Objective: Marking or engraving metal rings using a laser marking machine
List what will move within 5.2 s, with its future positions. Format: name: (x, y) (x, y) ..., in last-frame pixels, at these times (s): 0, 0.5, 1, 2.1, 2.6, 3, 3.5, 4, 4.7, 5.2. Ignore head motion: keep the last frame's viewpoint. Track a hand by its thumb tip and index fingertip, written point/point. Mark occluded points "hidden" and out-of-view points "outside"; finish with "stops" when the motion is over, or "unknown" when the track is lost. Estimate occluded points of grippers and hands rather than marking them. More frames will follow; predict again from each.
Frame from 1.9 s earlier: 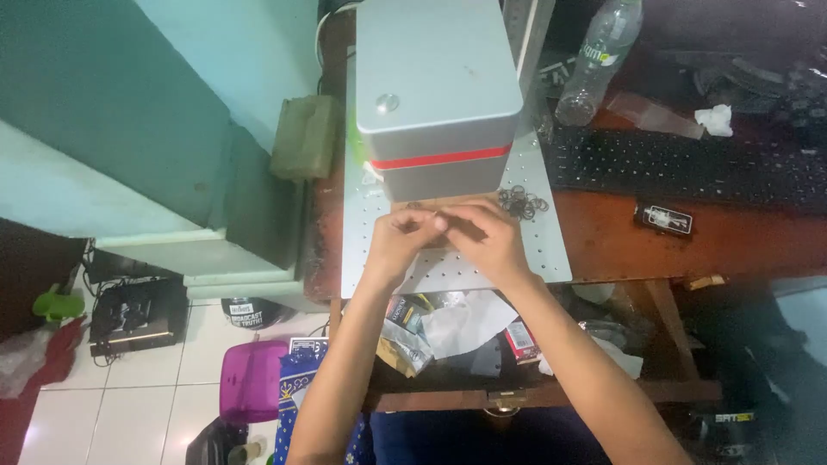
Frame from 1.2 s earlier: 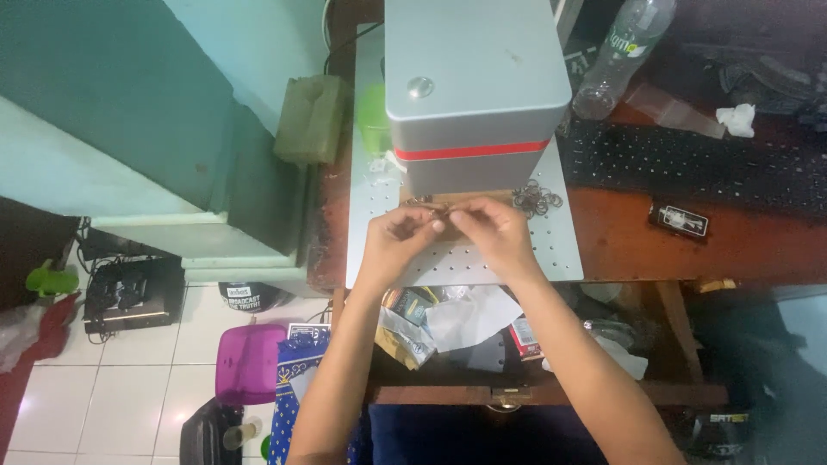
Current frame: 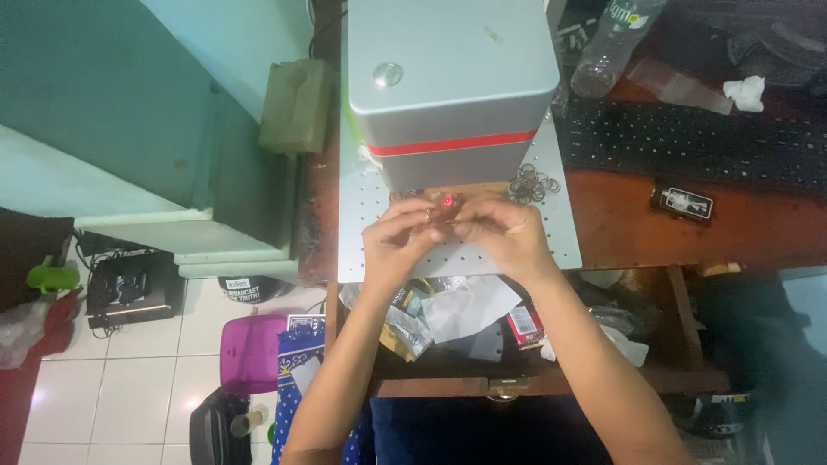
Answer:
small metal ring: (443, 223) (445, 226) (432, 229) (434, 201) stops
left hand: (447, 232)/(434, 216) (453, 235)/(448, 227) (455, 244)/(442, 226) (433, 204)/(431, 201) (435, 200)/(435, 196) (441, 200)/(442, 198) (436, 204)/(437, 202) (436, 203)/(435, 200) (436, 204)/(436, 199) (445, 206)/(445, 198)
right hand: (454, 227)/(457, 217) (457, 225)/(457, 215) (469, 220)/(464, 224) (449, 208)/(448, 202) (453, 197)/(453, 191) (452, 196)/(452, 190) (451, 201)/(449, 192) (452, 199)/(451, 193) (456, 199)/(452, 193) (496, 180)/(504, 167)

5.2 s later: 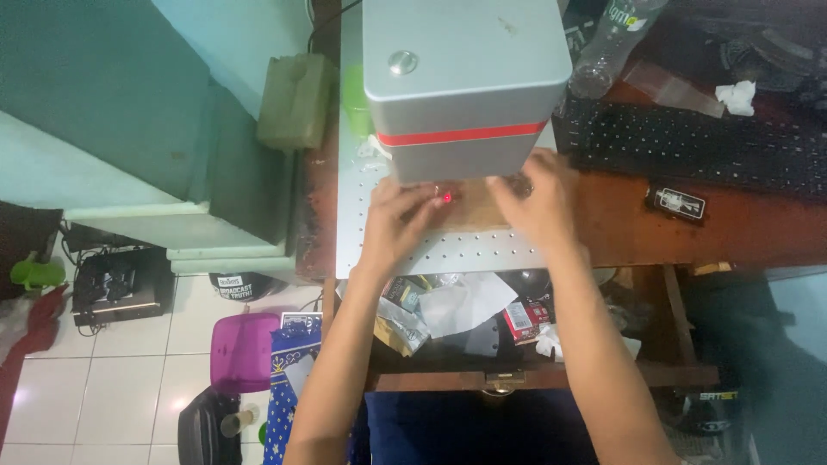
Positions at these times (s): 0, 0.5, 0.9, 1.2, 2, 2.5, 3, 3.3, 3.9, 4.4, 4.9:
small metal ring: hidden (439, 210) (434, 206) (432, 203) (438, 204) (441, 207) (441, 192) stops
left hand: (446, 202)/(445, 194) (453, 223)/(447, 211) (445, 216)/(441, 205) (442, 213)/(441, 204) (449, 213)/(442, 203) (436, 209)/(443, 202) (431, 199)/(428, 193) (436, 200)/(434, 195) stops
right hand: (496, 177)/(503, 164) (453, 213)/(445, 205) (449, 210)/(447, 203) (446, 215)/(447, 202) (447, 209)/(447, 206) (456, 211)/(457, 204) (456, 194)/(457, 188) stops

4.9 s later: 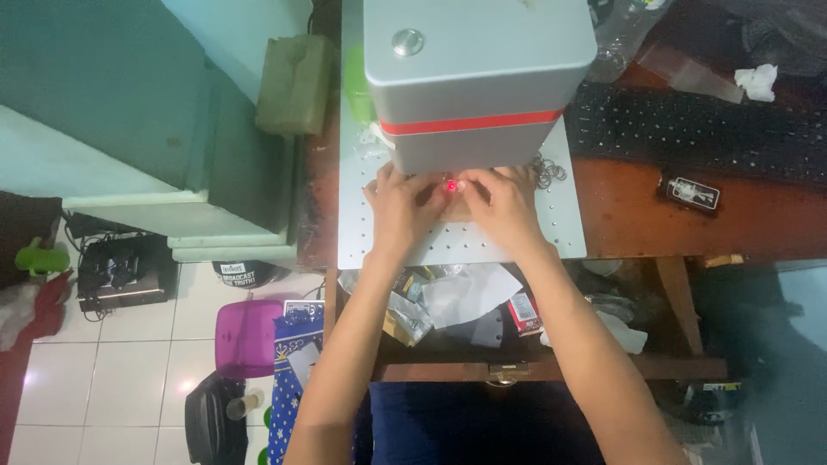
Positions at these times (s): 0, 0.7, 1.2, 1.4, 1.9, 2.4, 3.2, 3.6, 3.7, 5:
left hand: (443, 192)/(443, 185) (440, 194)/(440, 187) (437, 197)/(439, 185) (440, 197)/(442, 185) (442, 190)/(439, 181) (458, 213)/(456, 200) (463, 227)/(463, 213) (465, 226)/(462, 211) (460, 218)/(455, 203) (442, 189)/(437, 176)
right hand: (463, 179)/(460, 174) (461, 178)/(460, 173) (464, 181)/(463, 174) (462, 183)/(462, 174) (537, 160)/(536, 155) (458, 200)/(445, 182) (458, 216)/(454, 199) (460, 212)/(457, 191) (465, 204)/(459, 189) (470, 187)/(468, 182)

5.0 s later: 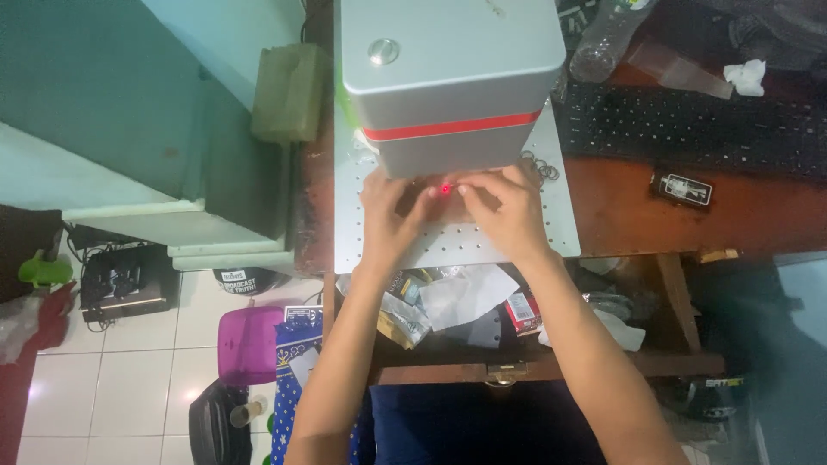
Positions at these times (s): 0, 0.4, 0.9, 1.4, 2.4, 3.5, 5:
right hand: (463, 189)/(462, 184) (452, 187)/(452, 182) (608, 112)/(608, 96) (593, 98)/(604, 81) (454, 193)/(454, 187) stops

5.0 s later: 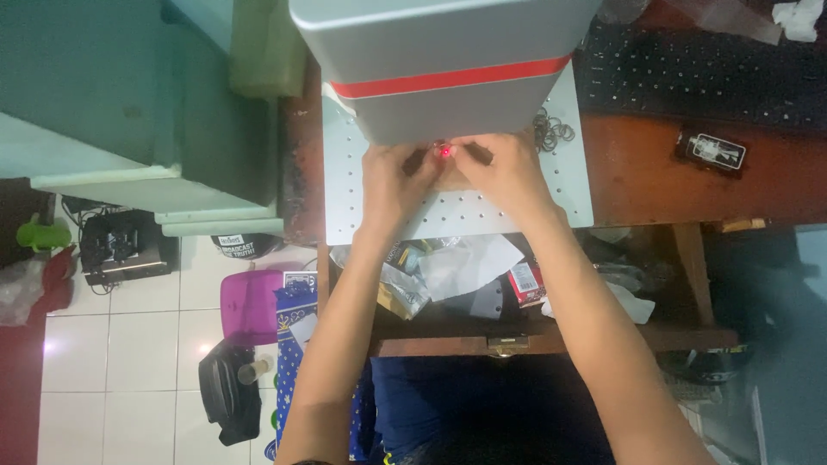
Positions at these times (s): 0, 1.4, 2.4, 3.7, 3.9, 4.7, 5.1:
small metal ring: hidden hidden hidden (449, 190) (438, 174) (441, 166) (442, 152)
left hand: (435, 151)/(436, 148) (431, 158)/(433, 151) (435, 147)/(432, 139) (457, 193)/(456, 182) (447, 183)/(440, 165) (434, 166)/(440, 160) (427, 150)/(425, 149)
right hand: (453, 148)/(453, 142) (451, 149)/(455, 140) (530, 127)/(546, 123) (456, 186)/(453, 182) (466, 168)/(464, 167) (455, 167)/(455, 164) (453, 152)/(455, 143)

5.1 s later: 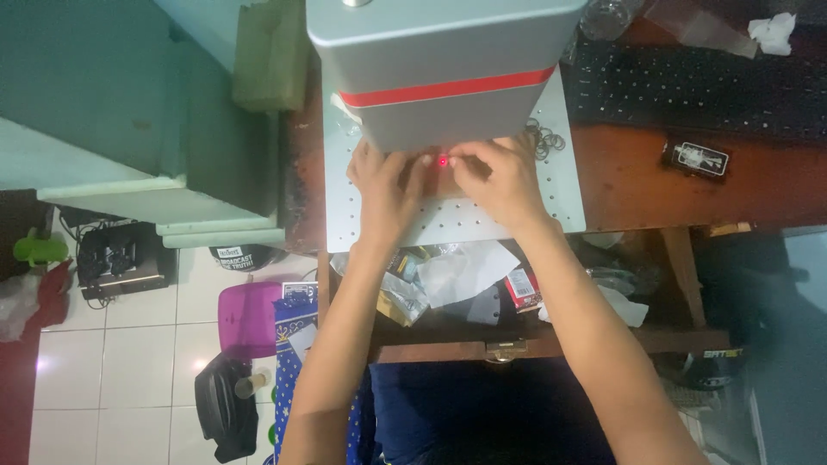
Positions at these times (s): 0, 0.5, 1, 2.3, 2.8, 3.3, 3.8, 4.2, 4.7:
left hand: (426, 159)/(423, 158) (431, 163)/(432, 159) (432, 163)/(435, 160) (429, 167)/(432, 159) (428, 170)/(430, 160) (431, 165)/(412, 136) (344, 137)/(361, 115) (359, 136)/(369, 118) (299, 134)/(334, 109)
right hand: (450, 160)/(453, 151) (449, 155)/(448, 148) (447, 151)/(447, 145) (447, 151)/(446, 146) (452, 159)/(453, 149) (547, 123)/(546, 117) (426, 170)/(427, 151) (405, 182)/(395, 159) (392, 173)/(392, 149)

